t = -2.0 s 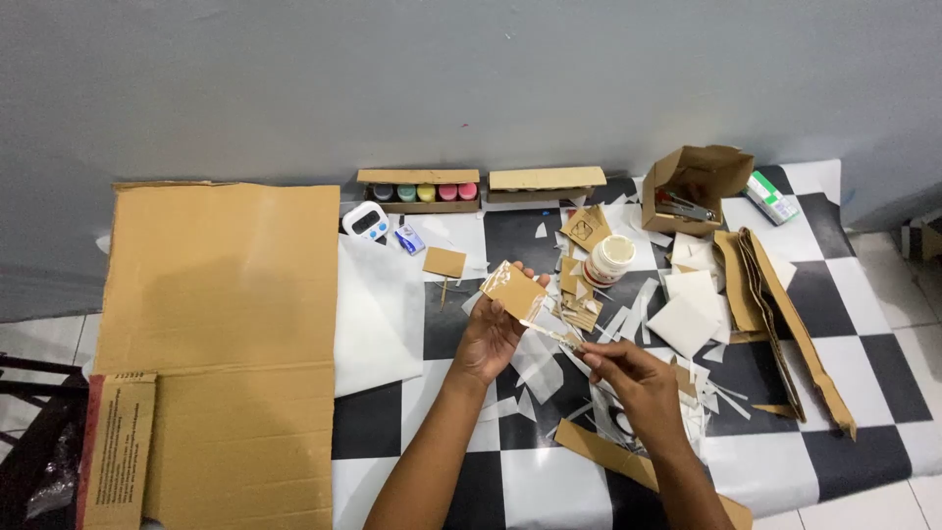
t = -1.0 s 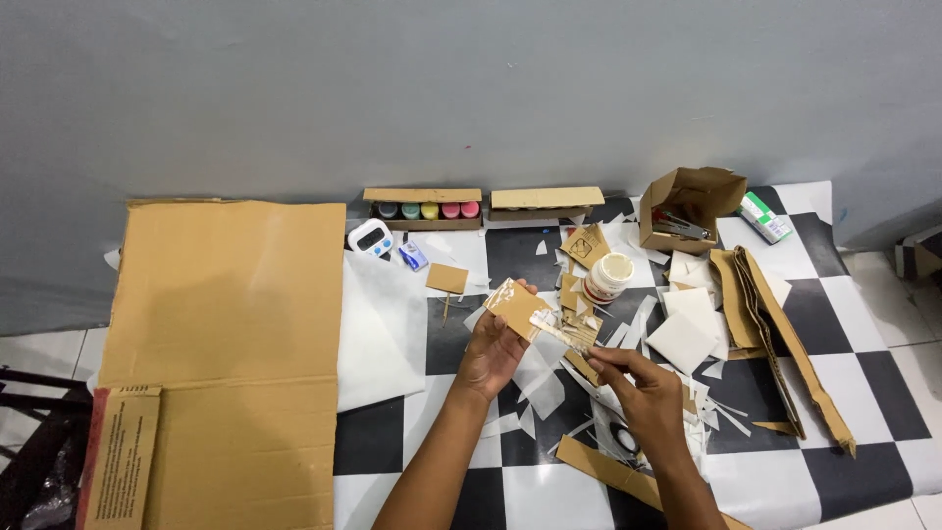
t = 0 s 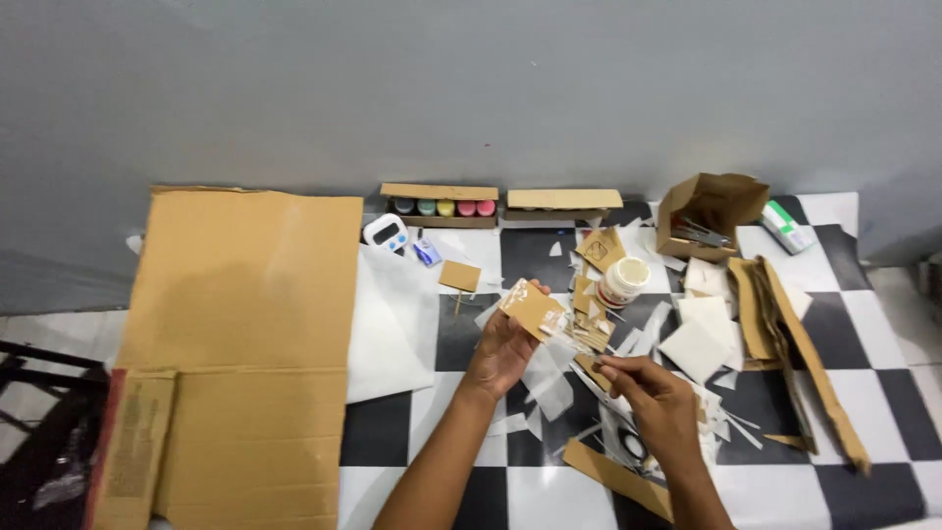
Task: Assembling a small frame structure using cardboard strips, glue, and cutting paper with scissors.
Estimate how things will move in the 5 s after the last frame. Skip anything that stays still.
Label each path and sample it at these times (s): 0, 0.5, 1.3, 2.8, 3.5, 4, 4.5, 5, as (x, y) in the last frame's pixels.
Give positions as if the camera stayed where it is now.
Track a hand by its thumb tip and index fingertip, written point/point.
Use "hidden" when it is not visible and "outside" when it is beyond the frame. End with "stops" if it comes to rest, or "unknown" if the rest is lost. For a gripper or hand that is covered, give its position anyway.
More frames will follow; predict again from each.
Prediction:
wooden glue spreader stick: (573, 342) (609, 315) (630, 270) (594, 327) (578, 335) (597, 326) (587, 322) (586, 318)
left hand: (514, 321)/(532, 285) (517, 324)/(533, 287) (515, 323)/(531, 288) (524, 325)/(537, 285) (522, 324)/(536, 283) (510, 307)/(544, 290) (508, 311)/(543, 300) (507, 315)/(543, 299)
right hand: (605, 373)/(603, 359) (650, 337)/(643, 329) (639, 266)/(636, 264) (636, 344)/(631, 331) (614, 350)/(613, 340) (631, 345)/(633, 329) (623, 339)/(624, 326) (623, 333)/(624, 320)

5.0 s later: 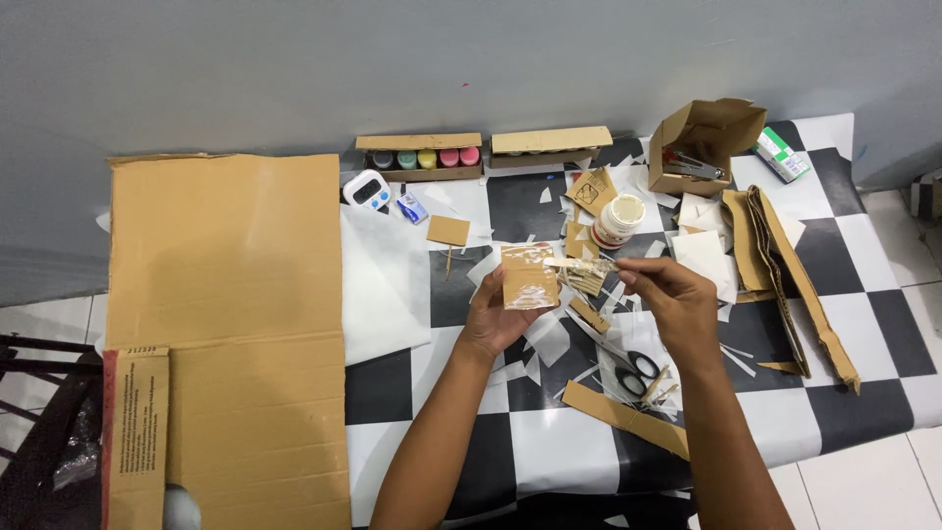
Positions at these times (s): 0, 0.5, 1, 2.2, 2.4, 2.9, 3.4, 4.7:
wooden glue spreader stick: (580, 264) (579, 283) (560, 283) (556, 302) (559, 291) (560, 281) (557, 287) (566, 282)
left hand: (499, 266)/(535, 247) (494, 270)/(531, 240) (495, 273)/(515, 231) (505, 275)/(519, 230) (507, 278)/(519, 231) (508, 275)/(519, 231) (514, 276)/(522, 230) (525, 277)/(539, 243)
right hand: (618, 275)/(619, 262) (617, 293)/(613, 279) (589, 312)/(586, 305) (591, 323)/(582, 317) (590, 315)/(581, 310) (584, 312)/(584, 302) (582, 315)/(580, 305) (595, 313)/(598, 299)

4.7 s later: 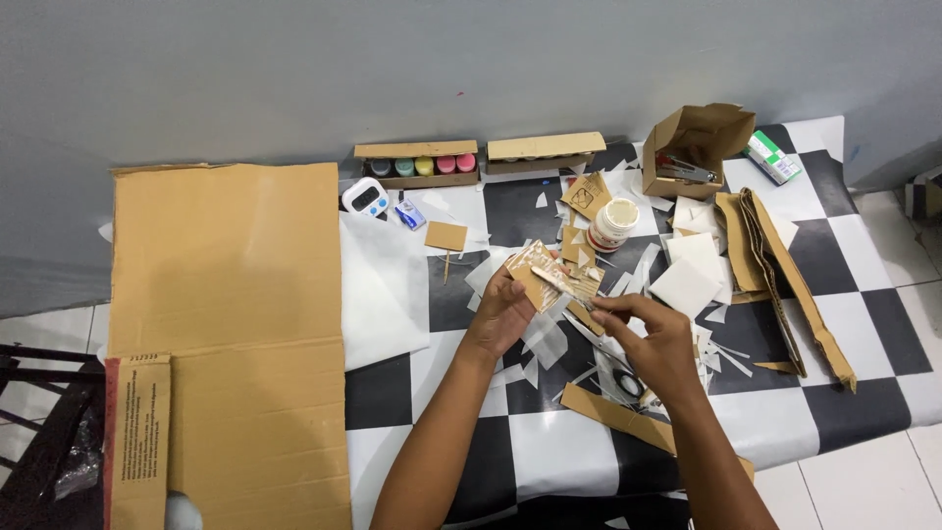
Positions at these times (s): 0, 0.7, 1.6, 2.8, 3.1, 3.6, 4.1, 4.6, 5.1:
wooden glue spreader stick: (564, 286) (567, 289) (646, 250) (621, 216) (622, 214) (668, 199) (596, 283) (574, 288) (577, 294)
right hand: (592, 316)/(595, 302) (591, 318)/(590, 305) (666, 257)/(674, 255) (626, 216)/(624, 213) (625, 216)/(623, 212) (711, 189)/(712, 192) (640, 292)/(634, 281) (612, 303)/(608, 289) (615, 305)/(614, 288)

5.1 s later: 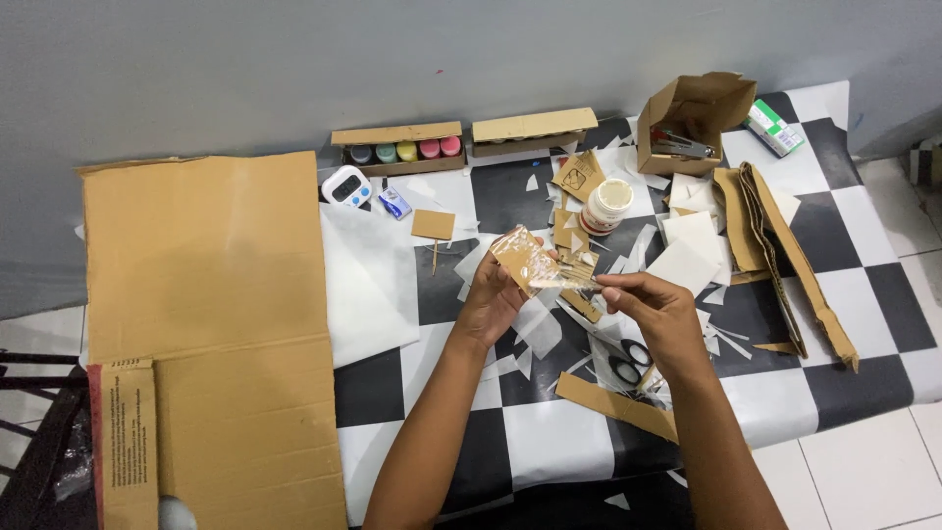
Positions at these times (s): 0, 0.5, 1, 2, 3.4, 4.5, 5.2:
small glue-covered cardboard rectangle: (524, 261) (525, 261) (525, 261) (528, 268) (534, 277) (536, 274) (539, 270)
wooden glue spreader stick: (565, 283) (564, 269) (562, 275) (553, 266) (560, 258) (569, 254) (561, 256)
left hand: (504, 266)/(519, 230) (504, 268)/(518, 233) (503, 267)/(518, 231) (496, 247)/(535, 241) (508, 252)/(552, 254) stops
right hand: (605, 293)/(603, 275) (602, 285)/(601, 266) (600, 289)/(597, 273) (586, 279)/(584, 262) (600, 263)/(593, 253) stops

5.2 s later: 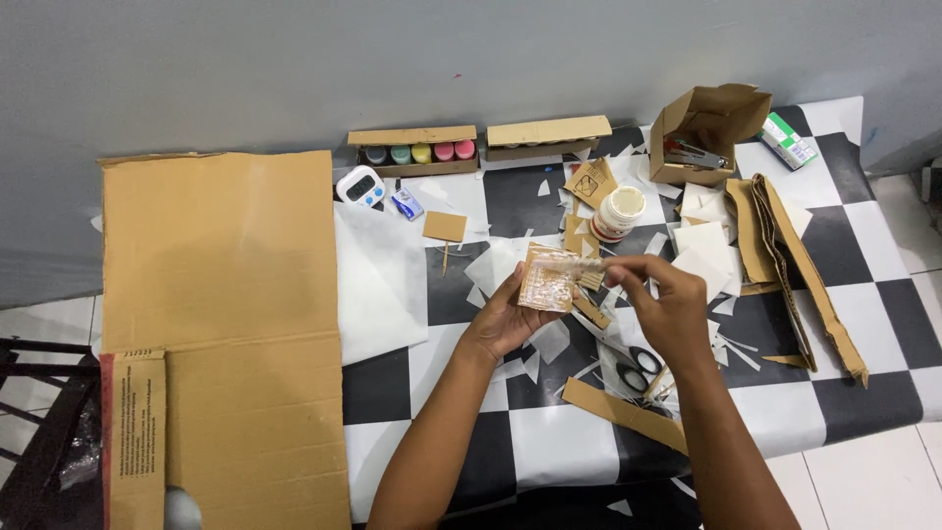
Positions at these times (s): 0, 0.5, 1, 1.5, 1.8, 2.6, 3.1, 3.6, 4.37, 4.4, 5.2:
small glue-covered cardboard rectangle: (549, 278) (545, 282) (548, 280) (545, 274) (543, 271) (545, 265) (540, 252) (540, 252) (548, 257) (549, 259) (546, 269)
wooden glue spreader stick: (573, 265) (571, 264) (600, 237) (641, 198) (627, 206) (664, 196) (589, 269) (582, 264) (588, 260) (586, 259) (575, 260)
left hand: (523, 259)/(561, 261) (521, 259)/(561, 264) (526, 258)/(567, 263) (521, 267)/(548, 241) (521, 283)/(535, 234) (533, 286)/(535, 235) (539, 282)/(518, 223) (542, 283)/(515, 224) (544, 286)/(528, 227) (545, 286)/(531, 227) (527, 285)/(540, 234)
right hand: (607, 271)/(602, 264) (608, 270)/(603, 265) (639, 248)/(633, 244) (654, 192)/(658, 188) (637, 203)/(639, 199) (710, 192)/(708, 187) (632, 274)/(624, 265) (622, 272)/(615, 264) (624, 272)/(621, 260) (622, 273)/(619, 261) (606, 276)/(606, 262)

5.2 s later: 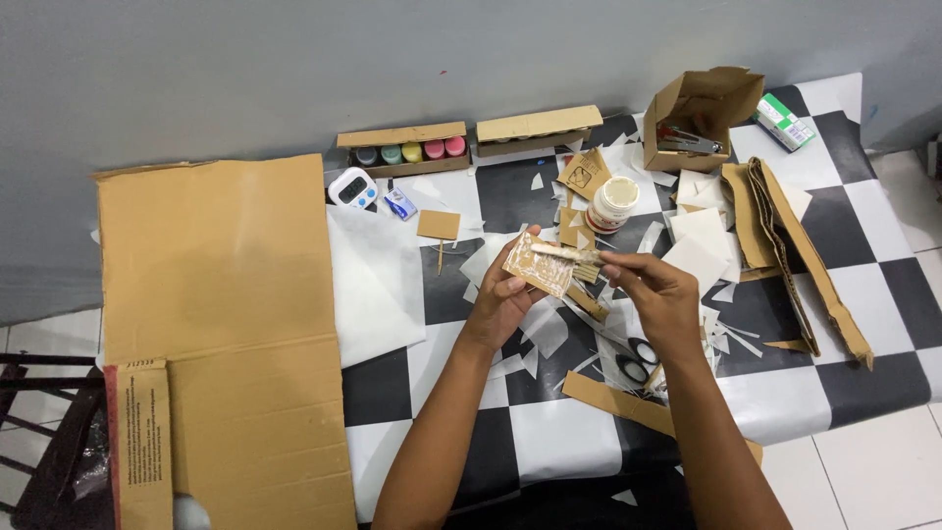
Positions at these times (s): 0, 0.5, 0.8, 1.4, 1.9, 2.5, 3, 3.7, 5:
wooden glue spreader stick: (568, 253) (562, 260) (560, 259) (570, 258) (575, 267) (575, 271) (576, 258) (568, 275) (569, 274)
left hand: (521, 280)/(533, 228) (512, 275)/(525, 225) (515, 274)/(523, 222) (503, 265)/(538, 233) (500, 262)/(540, 234) (498, 266)/(524, 226) (512, 275)/(526, 227) (523, 274)/(519, 224) (547, 287)/(543, 234)
right hand: (600, 268)/(600, 254) (591, 281)/(594, 267) (592, 283)/(592, 268) (603, 274)/(602, 261) (612, 279)/(611, 265) (608, 292)/(607, 276) (607, 281)/(606, 267) (610, 289)/(603, 277) (609, 278)/(598, 273)

